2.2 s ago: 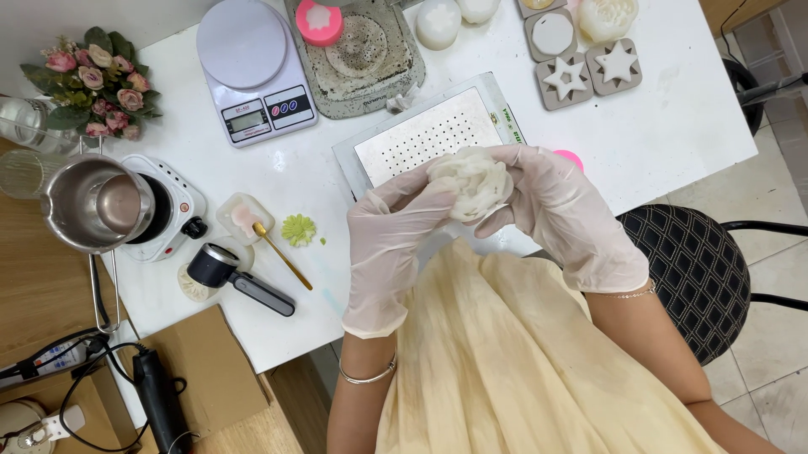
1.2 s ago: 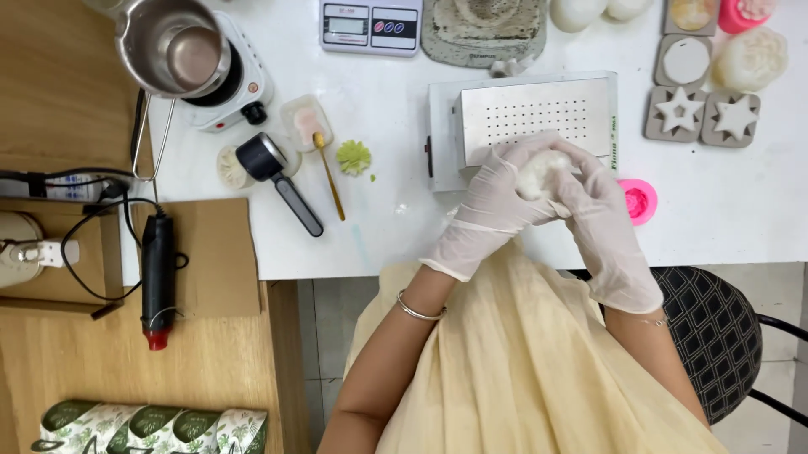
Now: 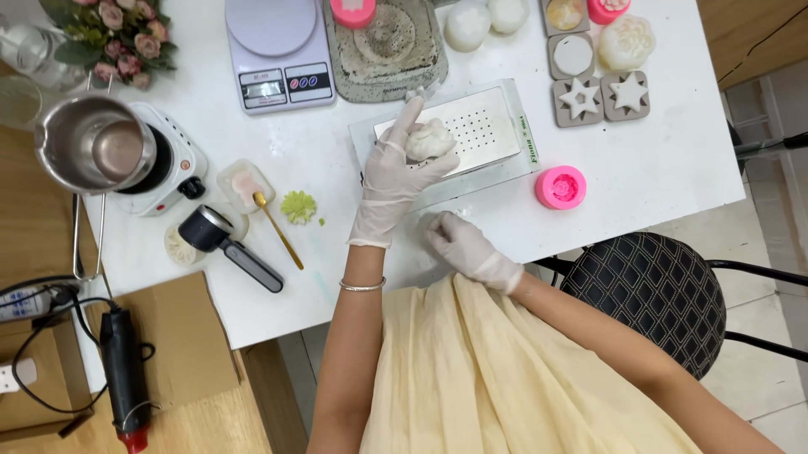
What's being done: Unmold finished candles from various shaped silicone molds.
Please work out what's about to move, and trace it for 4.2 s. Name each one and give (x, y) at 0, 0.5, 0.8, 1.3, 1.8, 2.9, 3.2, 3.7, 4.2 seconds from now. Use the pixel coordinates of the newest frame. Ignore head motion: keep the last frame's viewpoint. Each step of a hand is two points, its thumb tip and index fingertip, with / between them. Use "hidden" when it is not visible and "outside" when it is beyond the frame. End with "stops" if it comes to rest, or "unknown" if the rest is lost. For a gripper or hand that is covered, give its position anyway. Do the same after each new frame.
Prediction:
crumpled white silicone mold: (428, 140) (428, 140) (427, 139) (428, 139) (422, 140) (426, 146) (429, 148) (433, 156) (433, 156)
left hand: (451, 158)/(417, 102) (442, 148)/(420, 111) (440, 149)/(421, 111) (440, 145)/(423, 114) (442, 158)/(417, 112) (404, 261)/(399, 243) (424, 259)/(415, 229) (444, 223)/(440, 224) (449, 175)/(433, 134)
right hand: (429, 234)/(434, 232) (439, 227)/(433, 227) (482, 220)/(472, 223) (462, 209)/(465, 203) (463, 209)/(470, 208) (434, 169)/(437, 165) (457, 161)/(448, 141) (554, 136)/(539, 135) (496, 44)/(505, 6)

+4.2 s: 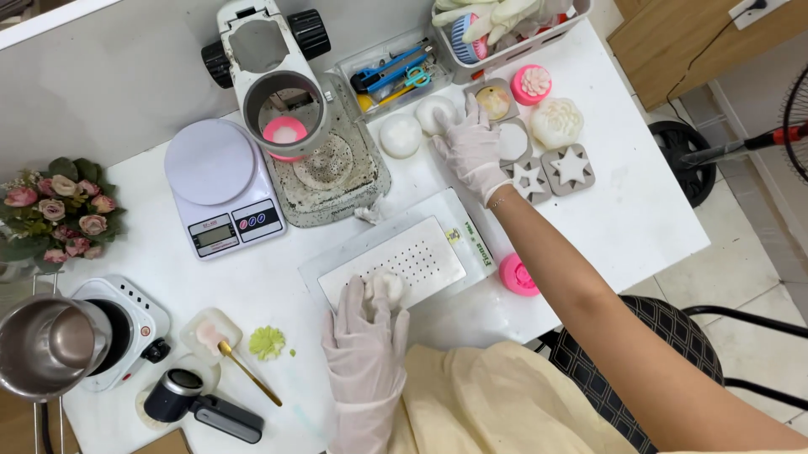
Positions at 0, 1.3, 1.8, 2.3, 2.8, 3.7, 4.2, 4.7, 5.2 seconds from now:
round translucent silicone mold: (434, 115) (434, 115) (434, 115) (434, 115) (434, 115) (447, 106) (447, 263) (452, 303) (462, 313)
left hand: (402, 315)/(377, 280) (366, 347)/(352, 313) (359, 357)/(346, 325) (335, 373)/(317, 349) (308, 371)/(299, 350) (374, 324)/(359, 292) (446, 271)/(424, 226) (443, 293)/(439, 273) (433, 300)/(451, 285)
right hand: (435, 143)/(435, 109) (410, 152)/(400, 127) (341, 162)/(324, 138) (328, 144)/(327, 140) (445, 125)/(439, 89) (440, 129)/(463, 83) (478, 340)/(472, 210) (473, 284)/(464, 279) (488, 273)/(478, 279)

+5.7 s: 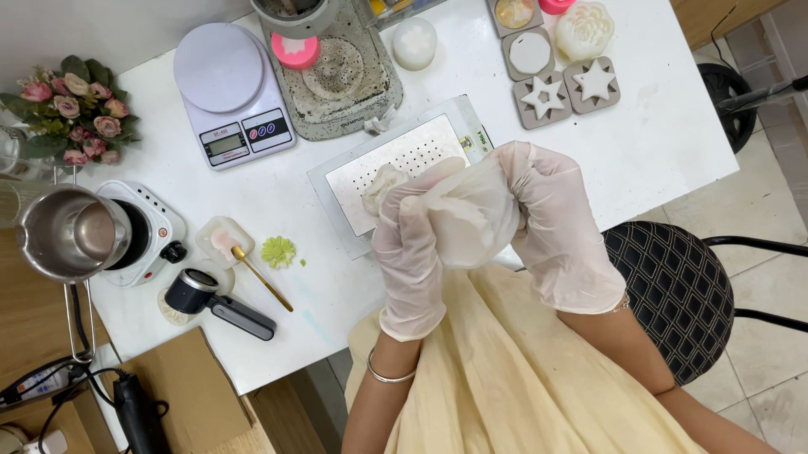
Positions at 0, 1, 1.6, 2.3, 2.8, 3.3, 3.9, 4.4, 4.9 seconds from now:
round translucent silicone mold: (470, 217) (491, 206) (474, 180) (522, 144) (554, 171) (575, 179) (577, 170) stops
white peony ball candle: hidden (471, 228) (457, 192) (454, 190) (452, 186) (441, 160) (431, 179) stops
left hand: (409, 202)/(438, 181) (435, 209)/(441, 177) (449, 187)/(456, 165) (426, 182)/(439, 138) (480, 201)/(452, 141) (464, 183)/(434, 126) (412, 216)/(367, 175) (358, 264)/(352, 243) (345, 264)/(341, 242)
right hand: (500, 154)/(487, 168) (533, 147)/(498, 175) (512, 148)/(494, 174) (567, 94)/(551, 128) (587, 138)/(571, 161) (609, 162)/(595, 173) (608, 153)/(630, 148) (421, 84)/(410, 41) (411, 80)/(408, 47)

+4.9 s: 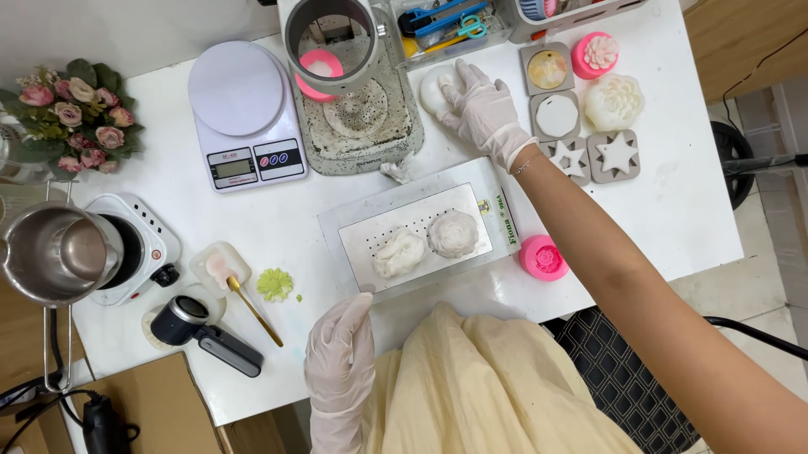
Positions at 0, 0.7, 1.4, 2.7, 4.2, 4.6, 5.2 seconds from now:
round translucent silicone mold: (441, 90) (441, 90) (450, 92) (493, 379) (506, 376) (523, 356) (539, 301)
small white flower candle: hidden hidden hidden hidden (495, 353) (506, 331) (517, 282)
left hand: (362, 316)/(363, 298) (361, 320)/(361, 300) (374, 308)/(371, 285) (444, 315)/(458, 285) (441, 318)/(480, 299) (468, 322)/(479, 272) (484, 254)/(491, 253)
right hand: (441, 116)/(443, 82) (446, 108)/(450, 78) (437, 117)/(468, 68) (529, 334)/(496, 296) (529, 298)/(499, 282) (532, 288)/(504, 268) (566, 247)/(529, 240)

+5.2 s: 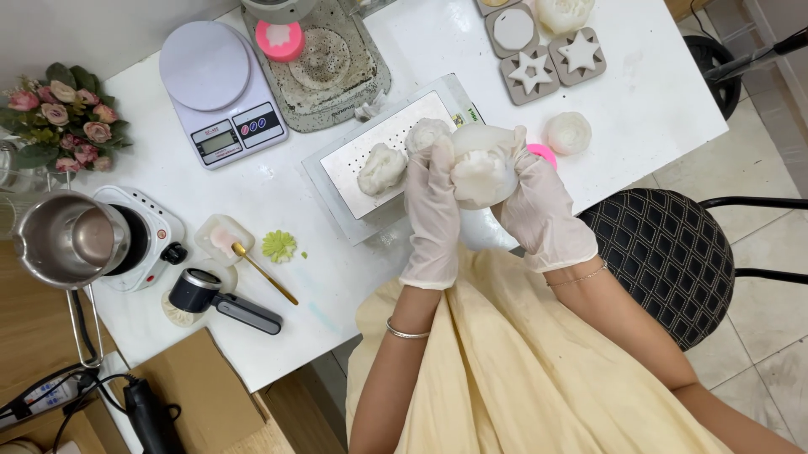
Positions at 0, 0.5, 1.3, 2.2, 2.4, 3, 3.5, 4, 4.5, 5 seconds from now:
crumpled white silicone mold: (381, 169) (381, 169) (381, 169) (381, 169) (381, 169) (381, 169) (381, 169) (381, 184) (309, 246) (425, 249)
round translucent silicone mold: (484, 158) (480, 149) (497, 156) (536, 106) (551, 149) (477, 226) stops
small white flower candle: (481, 177) (480, 165) (484, 165) (464, 194) (430, 202) (402, 207) (404, 217) (411, 141) (370, 170) (372, 177)
left hand: (440, 149)/(452, 155) (440, 139)/(422, 142) (456, 154)/(459, 143) (432, 170)/(465, 135) (403, 185)/(441, 118) (324, 168)/(395, 105) (327, 177)/(398, 120) (404, 205)/(350, 147) (323, 243)/(275, 221) (435, 266)/(381, 213)
right hand: (520, 133)/(486, 136) (529, 122)/(496, 135) (556, 126)/(517, 132) (583, 83)/(553, 96) (576, 127)/(563, 150) (504, 198)/(514, 202) (406, 246)/(419, 170) (413, 168)/(419, 82) (371, 191)/(350, 125) (442, 234)/(426, 197)

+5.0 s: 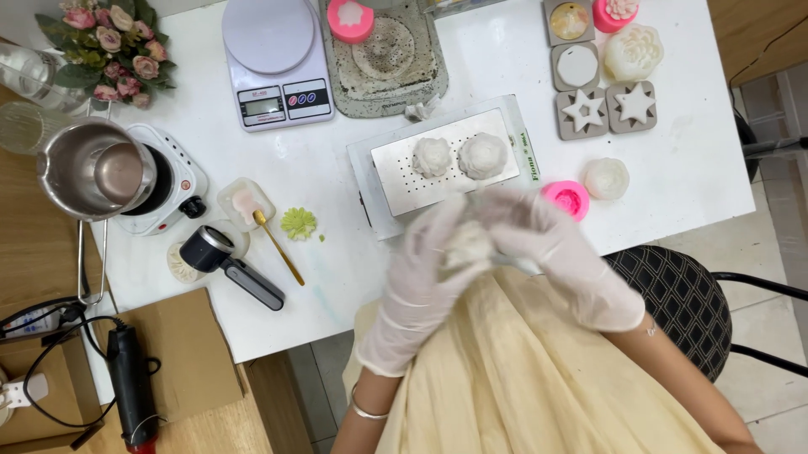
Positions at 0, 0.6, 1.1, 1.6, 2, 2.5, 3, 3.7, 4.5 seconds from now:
crumpled white silicone mold: (466, 246) (562, 174) (554, 170) stops
pink silicone mold with candle: (350, 16) (350, 16) (350, 16) (350, 16) (350, 16) (368, 24) (404, 142) (425, 224) (440, 234)
left hand: (481, 263)/(444, 200) (345, 232)/(299, 195) (302, 286)/(276, 193) (317, 194)/(310, 154) (380, 61)/(321, 18) (389, 52)/(354, 9) (432, 166)/(378, 104) (383, 223)/(399, 215) (383, 225)/(406, 240)
right hand: (492, 234)/(479, 196) (561, 170)/(564, 163) (470, 257)/(466, 235) (395, 378)/(406, 355) (449, 249)/(441, 244) (500, 257)/(497, 247) (492, 175)/(491, 142) (454, 192)/(437, 194) (489, 186)/(453, 179)

